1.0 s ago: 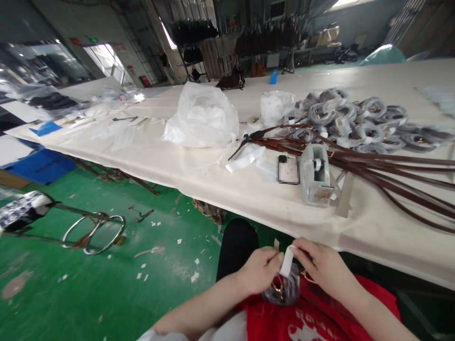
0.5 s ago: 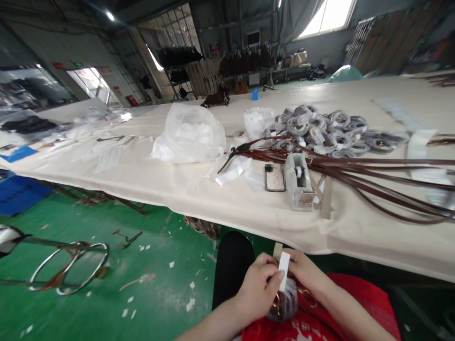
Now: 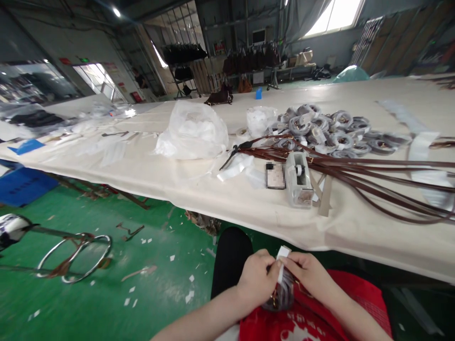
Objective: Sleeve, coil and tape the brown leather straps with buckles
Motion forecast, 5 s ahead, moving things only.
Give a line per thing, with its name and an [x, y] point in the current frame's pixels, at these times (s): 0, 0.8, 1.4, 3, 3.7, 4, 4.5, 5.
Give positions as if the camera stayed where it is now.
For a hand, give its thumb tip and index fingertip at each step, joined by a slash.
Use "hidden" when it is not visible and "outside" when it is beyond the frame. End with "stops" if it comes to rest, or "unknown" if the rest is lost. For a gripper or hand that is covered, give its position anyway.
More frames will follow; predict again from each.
coiled sleeved strap with gold clasps: [282, 291] [288, 293] [288, 291] hidden [269, 283] [268, 285] [265, 282] [266, 282]
white paper strip: [282, 260] [291, 266] [290, 273] hidden [268, 276] [267, 276] [261, 270] [264, 273]
left hand: [277, 262]/[272, 279] [288, 278]/[278, 290] [286, 287]/[282, 293] unknown
right hand: [279, 260]/[286, 275] [289, 270]/[292, 279] [288, 276]/[294, 280] [307, 187]/[306, 190] [286, 254]/[293, 269] [276, 280]/[285, 307] [270, 279]/[280, 307] [268, 283]/[279, 308]

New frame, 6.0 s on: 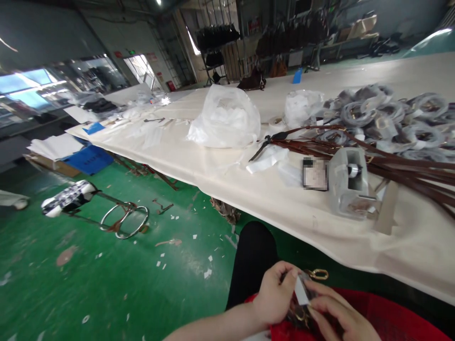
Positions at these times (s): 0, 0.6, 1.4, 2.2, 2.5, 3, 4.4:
coiled sleeved strap with gold clasps: [301, 297] [303, 296] [303, 288] [301, 290] [299, 287] [301, 303] [322, 323]
white paper strip: [301, 291] [302, 288] [301, 279] [299, 281] [297, 280] [304, 294] [316, 322]
left hand: [300, 269]/[300, 278] [300, 269]/[307, 274] [303, 299]/[306, 271] [300, 293]/[306, 274] [301, 294]/[305, 275] [298, 305]/[316, 286] [310, 313]/[326, 315]
right hand: [313, 312]/[309, 315] [310, 306]/[307, 309] [300, 297]/[308, 313] [300, 293]/[312, 317] [312, 302]/[308, 309] [308, 284]/[303, 281] [311, 285]/[316, 303]

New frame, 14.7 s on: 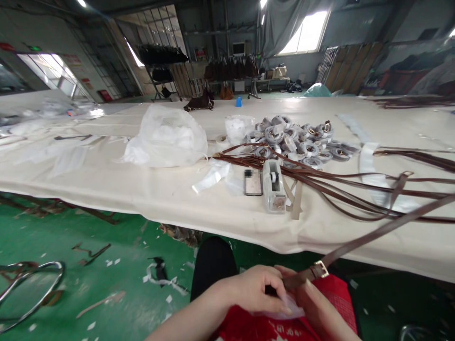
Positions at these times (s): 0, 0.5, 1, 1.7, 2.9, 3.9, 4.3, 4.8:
brown leather strap with buckle: [327, 264] [342, 268] [332, 266] [319, 262] hidden [344, 257] [328, 256] [322, 255]
translucent plastic sleeve: [288, 308] [288, 315] [290, 316] [294, 307] [260, 268] [275, 278] [267, 271] [274, 279]
left hand: [294, 319]/[287, 312] [295, 326]/[290, 317] [299, 327]/[295, 317] [303, 316]/[302, 309] [264, 273]/[260, 269] [279, 269]/[282, 281] [272, 258]/[261, 271] [282, 262]/[273, 283]
right hand: [305, 276]/[285, 280] [293, 266]/[276, 272] unknown

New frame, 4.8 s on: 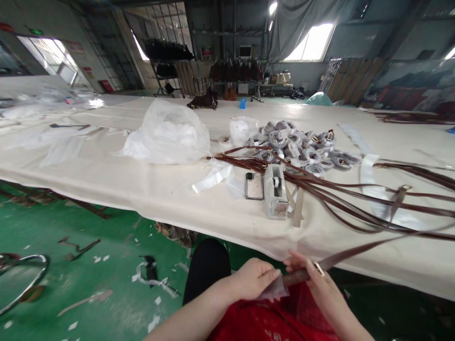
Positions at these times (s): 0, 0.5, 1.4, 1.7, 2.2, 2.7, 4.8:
brown leather strap with buckle: [324, 266] [325, 277] [322, 277] [323, 278] [315, 278] [314, 282] [332, 261]
translucent plastic sleeve: [274, 289] [272, 289] [269, 293] [270, 298] [273, 296] [273, 297] hidden
left hand: [283, 271]/[272, 293] [280, 306]/[276, 296] [277, 288]/[281, 299] [276, 290]/[274, 299] [279, 295]/[282, 299] [281, 305]/[280, 301] unknown
right hand: [311, 262]/[295, 254] [327, 263]/[310, 263] [327, 265]/[311, 264] [327, 265]/[311, 265] [317, 264]/[300, 266] [317, 268]/[300, 269] [324, 255]/[310, 248]

